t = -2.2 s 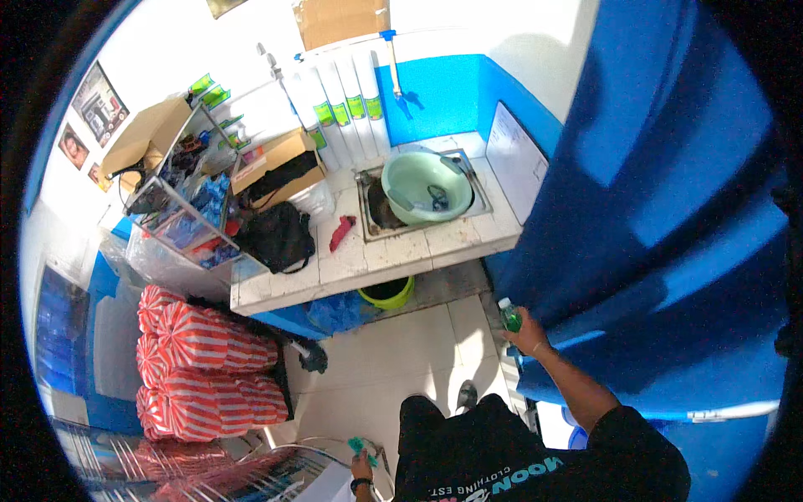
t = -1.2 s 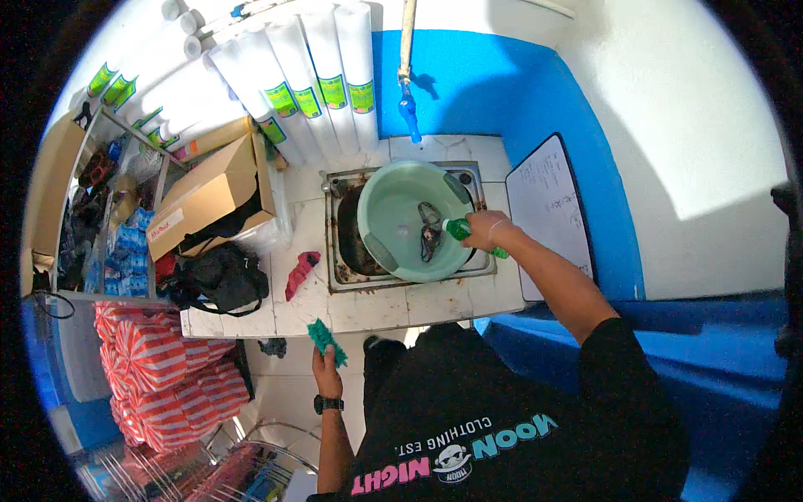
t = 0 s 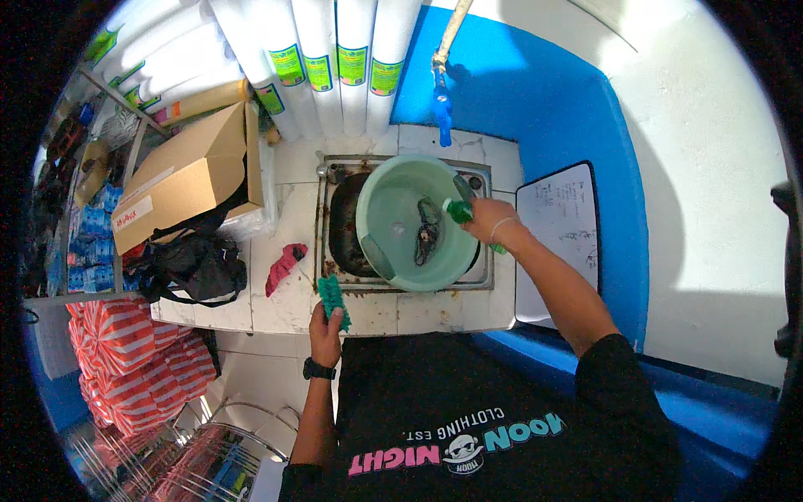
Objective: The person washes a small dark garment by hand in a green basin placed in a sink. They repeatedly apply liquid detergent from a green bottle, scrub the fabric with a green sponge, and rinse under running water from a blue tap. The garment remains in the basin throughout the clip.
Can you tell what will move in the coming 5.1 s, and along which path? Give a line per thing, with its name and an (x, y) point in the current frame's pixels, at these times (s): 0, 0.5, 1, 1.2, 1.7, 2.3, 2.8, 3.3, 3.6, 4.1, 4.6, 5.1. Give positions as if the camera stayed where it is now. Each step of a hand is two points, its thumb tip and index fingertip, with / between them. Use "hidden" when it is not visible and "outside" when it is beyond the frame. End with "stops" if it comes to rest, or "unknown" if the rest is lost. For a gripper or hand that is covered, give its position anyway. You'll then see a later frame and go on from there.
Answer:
green detergent bottle: (474, 223) (468, 236) (465, 248) (464, 248) (467, 255) (463, 259) (484, 186) (502, 153) (503, 147) stops
green scrub brush: (334, 302) (330, 273) (338, 276) (340, 277) (348, 270) (372, 251) (388, 240) (406, 235) (413, 233) (460, 245) (489, 259) (488, 260)
small dark strappy garment: (427, 231) (427, 231) (427, 231) (427, 231) (427, 231) (427, 231) (427, 231) (427, 231) (427, 231) (426, 233) (431, 243) (436, 247)
left hand: (337, 309)/(337, 302) (334, 279)/(335, 270) (342, 282)/(341, 275) (345, 284)/(344, 275) (352, 277)/(351, 269) (374, 260)/(371, 250) (394, 244)/(391, 242) (409, 233)/(406, 241) (412, 227)/(411, 238) (426, 278)/(432, 252) (430, 259)/(436, 243) (443, 235)/(441, 246)
right hand: (466, 226)/(476, 214) (461, 239)/(471, 228) (459, 252)/(467, 238) (457, 252)/(466, 240) (459, 260)/(468, 246) (455, 267)/(463, 252) (471, 190)/(478, 168) (493, 154)/(511, 151) (464, 148)/(469, 126) (447, 232)/(462, 225) (479, 252)/(496, 237) (481, 248)/(490, 239)

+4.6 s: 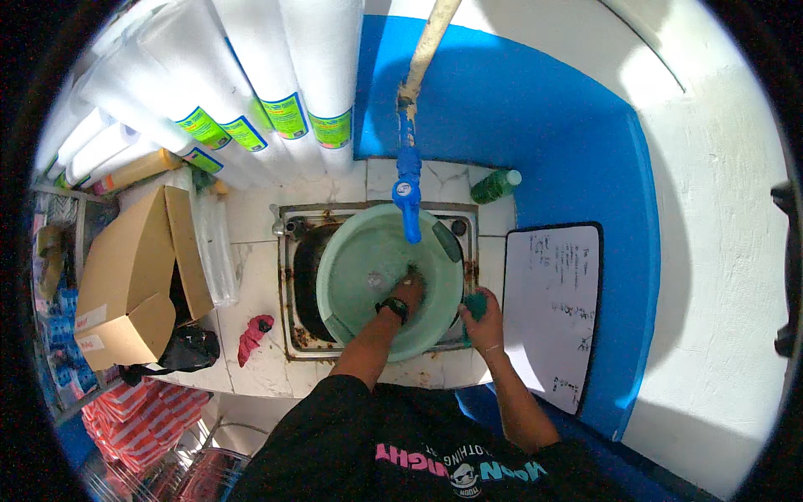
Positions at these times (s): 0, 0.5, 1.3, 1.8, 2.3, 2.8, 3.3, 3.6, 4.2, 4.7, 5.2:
green scrub brush: (473, 314) (471, 314) (429, 296) (430, 296) (450, 310) (446, 280) (409, 282) (399, 290) (427, 272) (414, 288) (407, 284)
small dark strappy garment: (413, 276) (417, 291) (397, 283) (404, 275) (417, 291) (414, 284) (403, 286) (379, 281) (410, 290) (396, 283) (393, 288)
left hand: (411, 296)/(418, 277) (423, 281)/(421, 290) (381, 266)/(401, 262) (395, 265)/(416, 266) (393, 266)/(409, 264) (399, 266)/(413, 259) (394, 266)/(412, 255) (401, 276)/(415, 265) (409, 278)/(425, 263) (402, 275)/(417, 264) (391, 265)/(412, 254)
right hand: (462, 307)/(481, 288) (465, 303)/(475, 289) (416, 294)/(431, 272) (413, 300)/(428, 280) (438, 305)/(437, 285) (426, 272)/(445, 254) (400, 292)/(412, 256) (401, 282)/(412, 252) (409, 274)/(427, 249) (398, 288)/(411, 263) (400, 280)/(411, 257)

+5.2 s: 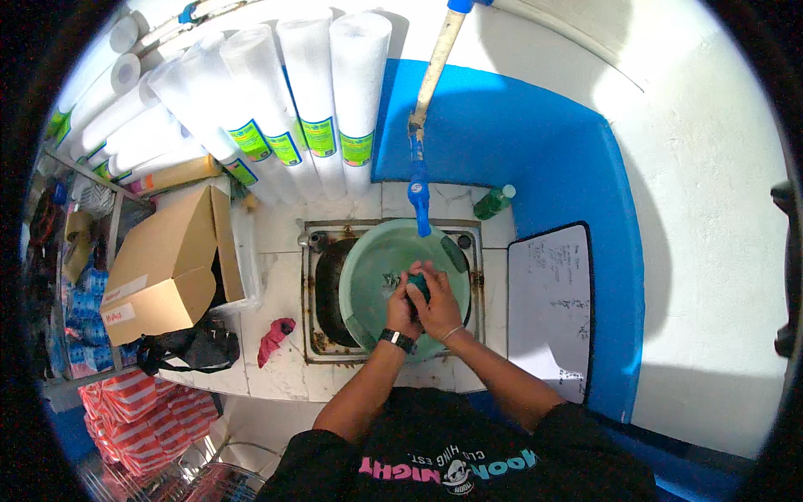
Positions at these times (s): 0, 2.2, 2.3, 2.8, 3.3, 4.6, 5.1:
green scrub brush: (419, 290) (443, 291) (440, 294) (464, 293) (495, 295) (487, 320) (500, 281)
small dark strappy garment: (406, 295) (419, 293) (416, 291) (413, 285) (426, 286) (460, 315) (465, 291)
left hand: (404, 273)/(423, 264) (411, 284)/(423, 268) (409, 284)/(421, 268) (402, 289)/(407, 268) (399, 281)/(407, 257) (461, 299)/(463, 292) (442, 303)/(443, 314)
right hand: (413, 285)/(422, 267) (432, 281)/(444, 262) (429, 290)/(443, 269) (446, 299)/(457, 275) (476, 303)/(481, 280) (471, 338)/(471, 304) (503, 273)/(504, 252)

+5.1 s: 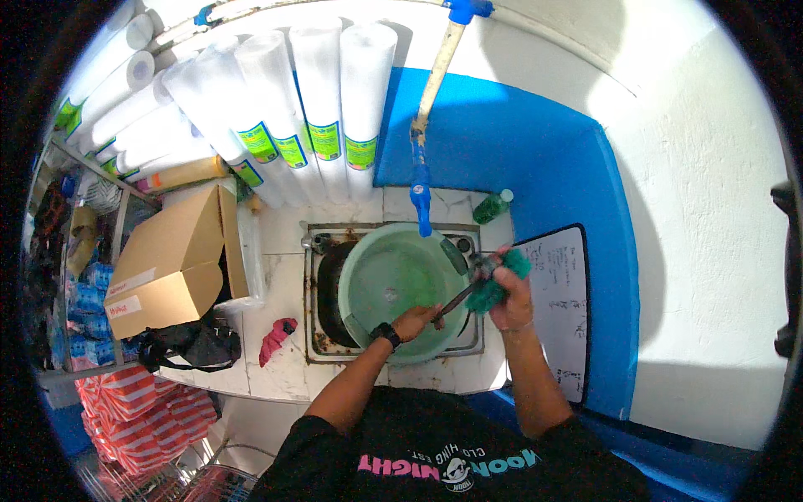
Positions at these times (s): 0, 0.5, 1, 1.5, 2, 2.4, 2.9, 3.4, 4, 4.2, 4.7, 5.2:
green scrub brush: (498, 281) (488, 284) (446, 293) (432, 284) (430, 287) (444, 315) (452, 298) (456, 301) (453, 297) (461, 298) (436, 309) (446, 303)
small dark strappy garment: (464, 292) (439, 290) (421, 291) (422, 307) (424, 317) (414, 302) (418, 295) (432, 300) (431, 315) (442, 301) (418, 299) (426, 307)
left hand: (441, 305)/(442, 316) (402, 271)/(419, 274) (406, 271)/(419, 272) (410, 274)/(425, 279) (416, 281)/(425, 287) (392, 266)/(396, 285) (401, 270)/(409, 282) (415, 283)/(426, 290) (427, 287)/(438, 301) (436, 296)/(438, 294) (407, 280)/(421, 282) (413, 283)/(421, 280)
right hand: (501, 272)/(502, 253) (490, 268)/(486, 255) (425, 297)/(444, 272) (420, 281)/(433, 264) (426, 280)/(436, 264) (433, 309)/(435, 290) (439, 303)/(459, 282) (453, 283)/(449, 278) (439, 295)/(452, 277) (455, 281)/(461, 272) (427, 294)/(435, 284) (440, 287)/(442, 282)

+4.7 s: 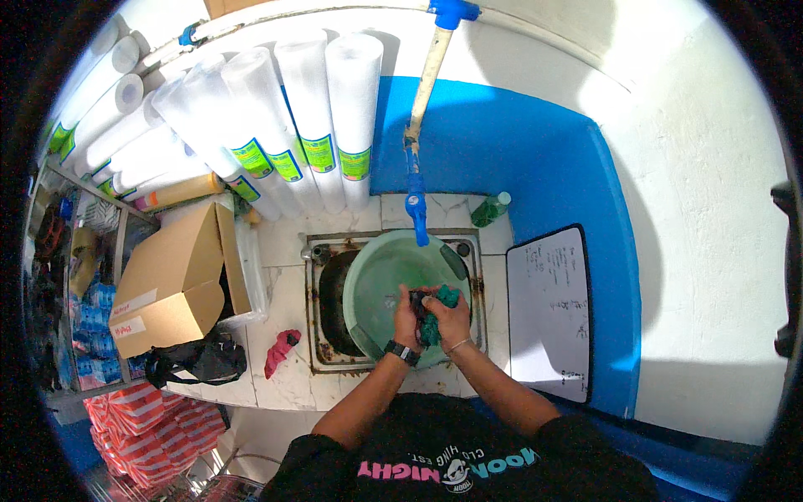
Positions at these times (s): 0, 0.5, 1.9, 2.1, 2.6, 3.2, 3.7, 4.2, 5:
green scrub brush: (438, 315) (447, 309) (449, 314) (433, 324) (455, 311) (441, 300) (427, 335) (488, 321) (496, 341)
left hand: (408, 287)/(422, 289) (414, 290)/(421, 287) (382, 281)/(390, 285) (387, 282)/(397, 285) (387, 276)/(400, 280) (409, 297)/(416, 281) (400, 286)/(415, 283) (401, 289)/(414, 302) (406, 286)/(417, 290)
right hand: (428, 300)/(436, 290) (441, 293)/(443, 288) (432, 323)/(430, 302) (418, 329)/(425, 306) (456, 302)/(449, 284) (423, 310)/(427, 282) (429, 350)/(415, 318) (473, 320)/(493, 299) (481, 209)/(500, 203)

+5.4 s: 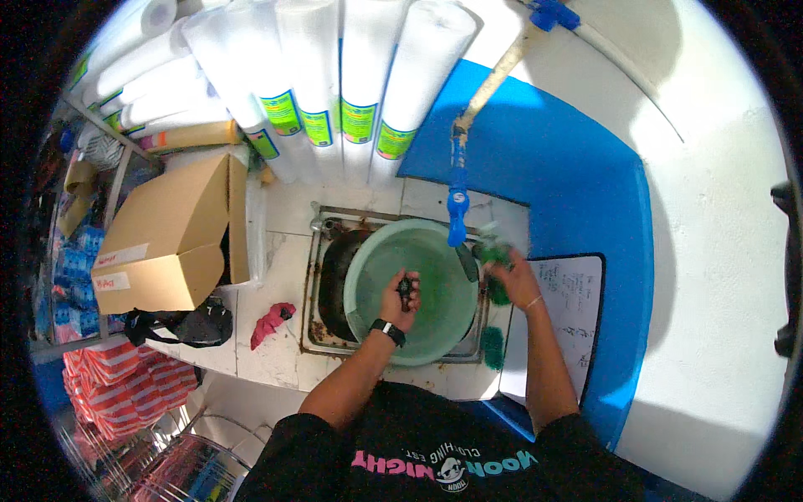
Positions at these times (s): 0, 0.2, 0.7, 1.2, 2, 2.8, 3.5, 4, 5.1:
green detergent bottle: (494, 266) (482, 315) (468, 322) (467, 320) (471, 324) (475, 318) (520, 222) stops
green scrub brush: (492, 348) (492, 348) (492, 348) (492, 348) (492, 348) (492, 348) (492, 348) (492, 348) (423, 298)
small dark strappy garment: (405, 292) (413, 294) (425, 299) (428, 298) (429, 301) (430, 297) (419, 297) (415, 300) hidden
left hand: (400, 271)/(415, 276) (408, 273)/(422, 276) (421, 279)/(437, 281) (426, 281)/(441, 284) (426, 283)/(441, 286) (427, 279)/(442, 282) (413, 278)/(428, 281) (408, 281)/(420, 285) (416, 279)/(429, 283)
right hand: (491, 269)/(499, 249) (475, 328)/(484, 304) (464, 332)/(475, 311) (467, 329)/(472, 311) (469, 334)/(474, 315) (475, 331)/(476, 304) (510, 219)/(522, 215) (499, 265)/(518, 256) (424, 297)/(442, 279)

